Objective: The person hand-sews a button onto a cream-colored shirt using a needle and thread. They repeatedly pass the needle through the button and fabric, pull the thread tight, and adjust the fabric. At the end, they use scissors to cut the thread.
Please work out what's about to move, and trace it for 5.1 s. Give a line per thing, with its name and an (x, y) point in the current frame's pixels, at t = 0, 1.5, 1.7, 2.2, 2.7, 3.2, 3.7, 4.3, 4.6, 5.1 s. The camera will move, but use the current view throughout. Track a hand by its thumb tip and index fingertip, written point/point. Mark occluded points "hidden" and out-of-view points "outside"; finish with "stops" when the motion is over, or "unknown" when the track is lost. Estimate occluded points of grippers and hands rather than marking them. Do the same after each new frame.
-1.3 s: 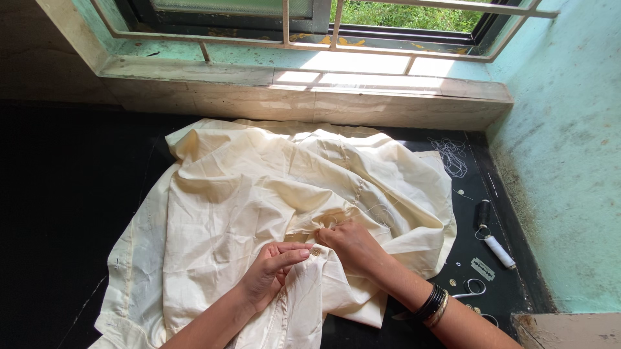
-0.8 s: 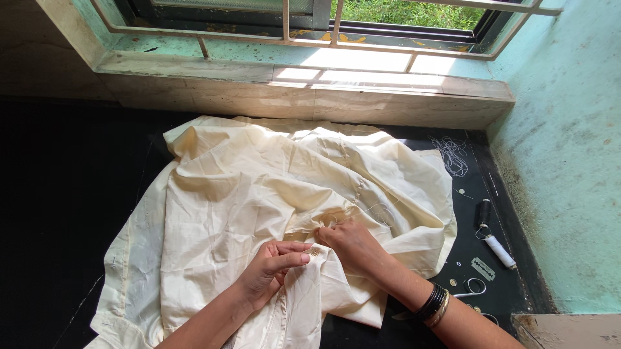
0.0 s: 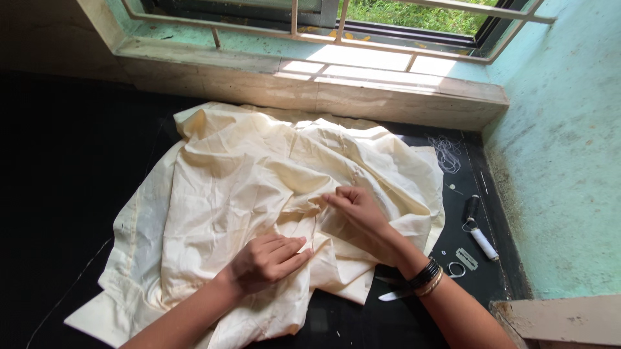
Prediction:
cream-colored shirt: (272, 213) (266, 244) (264, 241) (262, 237) (263, 244) stops
sewing needle with thread: (317, 207) (304, 257) (298, 246) (302, 259) (310, 257) (307, 260) (308, 262) (308, 263) (309, 261) (301, 262)
left hand: (297, 259)/(307, 250) (293, 293)/(295, 281) (292, 292)/(294, 280) (296, 291)/(296, 282) (306, 290)/(309, 281) (302, 272)/(302, 266) (303, 271)/(304, 268) (304, 274)/(304, 271) (303, 274)/(302, 270) (290, 268)/(292, 264)
right hand: (326, 196)/(347, 209) (316, 262)/(309, 254) (315, 265)/(301, 238) (313, 262)/(302, 239) (318, 253)/(323, 244) (314, 256)/(320, 254) (319, 255)/(320, 257) (318, 259)/(320, 260) (322, 255)/(323, 257) (315, 270)/(323, 272)

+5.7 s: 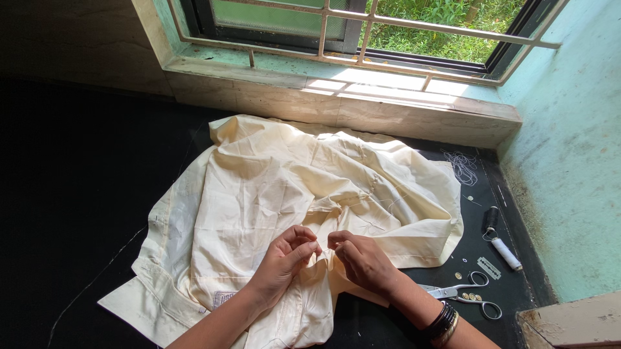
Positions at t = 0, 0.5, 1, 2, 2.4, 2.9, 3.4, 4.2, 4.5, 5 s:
left hand: (313, 244)/(313, 242) (320, 255)/(328, 253) (322, 257)/(328, 254) (317, 253)/(322, 251) (320, 254)/(320, 248) (318, 252)/(311, 225) (321, 257)/(312, 233) (314, 249)/(310, 227) (319, 256)/(311, 225) (321, 259)/(311, 224)
right hand: (337, 251)/(343, 251) (335, 263)/(342, 263) (333, 249)/(327, 230) (332, 251)/(327, 255) (334, 251)/(335, 241) (331, 256)/(326, 245) (326, 258)/(324, 240) (331, 257)/(324, 246) (330, 256)/(324, 245) (326, 257)/(327, 250)

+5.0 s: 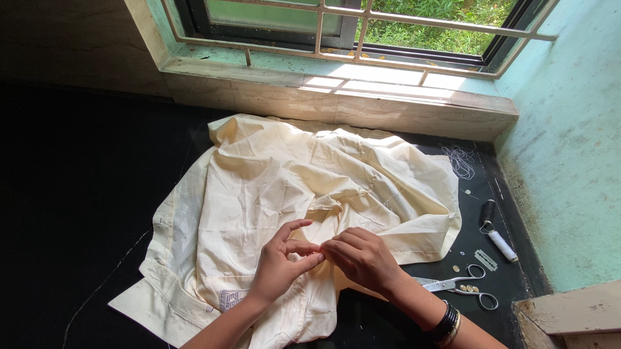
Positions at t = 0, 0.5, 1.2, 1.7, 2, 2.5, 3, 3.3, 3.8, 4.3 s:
sewing needle with thread: (321, 249) (321, 251) (330, 250) (331, 254) (328, 254) (327, 251) (324, 250) (337, 237) (336, 232) (336, 231)
left hand: (322, 257)/(311, 222) (319, 255)/(310, 223) (326, 266)/(322, 261) (328, 267)/(328, 260) (326, 263)/(321, 259) (323, 258)/(321, 253) (320, 255)/(317, 254) (320, 253)/(317, 252) (323, 260)/(317, 257) (316, 251)/(316, 237)
right hand: (327, 255)/(327, 248) (328, 257)/(328, 250) (335, 246)/(334, 242) (335, 249)/(335, 252) (333, 251)/(334, 253) (329, 253)/(332, 253) (330, 252)/(330, 250) (342, 239)/(343, 235) stops

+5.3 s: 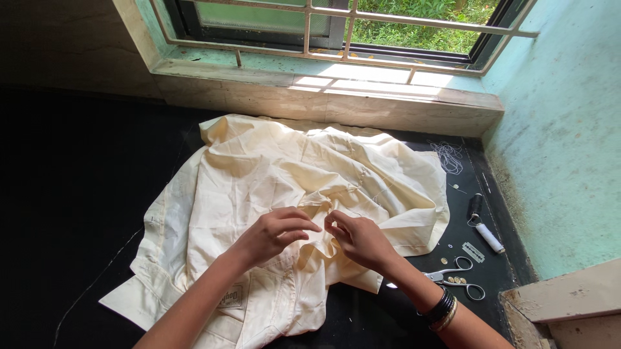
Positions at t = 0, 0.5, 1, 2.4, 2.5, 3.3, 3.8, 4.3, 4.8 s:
sewing needle with thread: (325, 224) (325, 226) (323, 230) (319, 225) (316, 225) (319, 247) (316, 240) stops
right hand: (328, 229)/(330, 225) (328, 229)/(331, 225) (329, 232)/(328, 227) (323, 224)/(326, 218) (320, 225)/(321, 217) (321, 254)/(326, 247) (323, 243)/(320, 241) (318, 241)/(319, 238) (317, 246)/(319, 237)

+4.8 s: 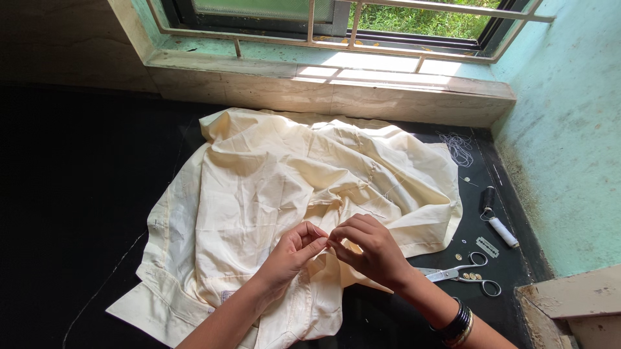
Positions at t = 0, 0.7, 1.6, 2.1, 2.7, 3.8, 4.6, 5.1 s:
left hand: (326, 239)/(327, 240) (321, 240)/(314, 228) (319, 243)/(316, 233) (321, 244)/(318, 235) (321, 245)/(317, 236) (320, 239)/(313, 234) (314, 231)/(307, 233) (320, 234)/(313, 238)
right hand: (332, 247)/(335, 239) (337, 241)/(332, 233) (334, 235)/(328, 234) (331, 238)/(323, 239) (331, 235)/(324, 240) (341, 236)/(343, 228) (338, 240)/(339, 233) (336, 246)/(335, 236)

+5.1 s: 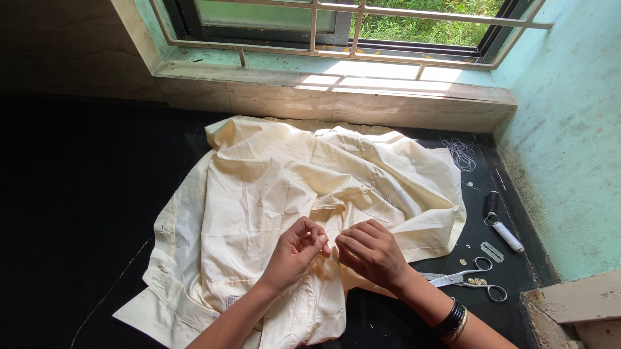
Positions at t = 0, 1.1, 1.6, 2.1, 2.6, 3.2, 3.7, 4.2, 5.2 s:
sewing needle with thread: (333, 243) (336, 243) (327, 253) (330, 249) (330, 258) (334, 258) (337, 246) (353, 274) (354, 276)
left hand: (324, 238)/(317, 242) (330, 252)/(333, 246) (319, 232)/(318, 233) (320, 246)/(326, 243) (321, 253)/(325, 250) (333, 263)/(335, 260) (335, 263)/(336, 262) (350, 281)/(345, 275) (353, 278)/(349, 273)
right hand: (339, 250)/(339, 241) (342, 245)/(340, 233) (333, 263)/(335, 258) (336, 257)/(336, 251) (337, 271)/(339, 264) (336, 260)/(334, 258) (340, 244)/(341, 242) (362, 229)/(360, 213) (495, 303)/(483, 274)

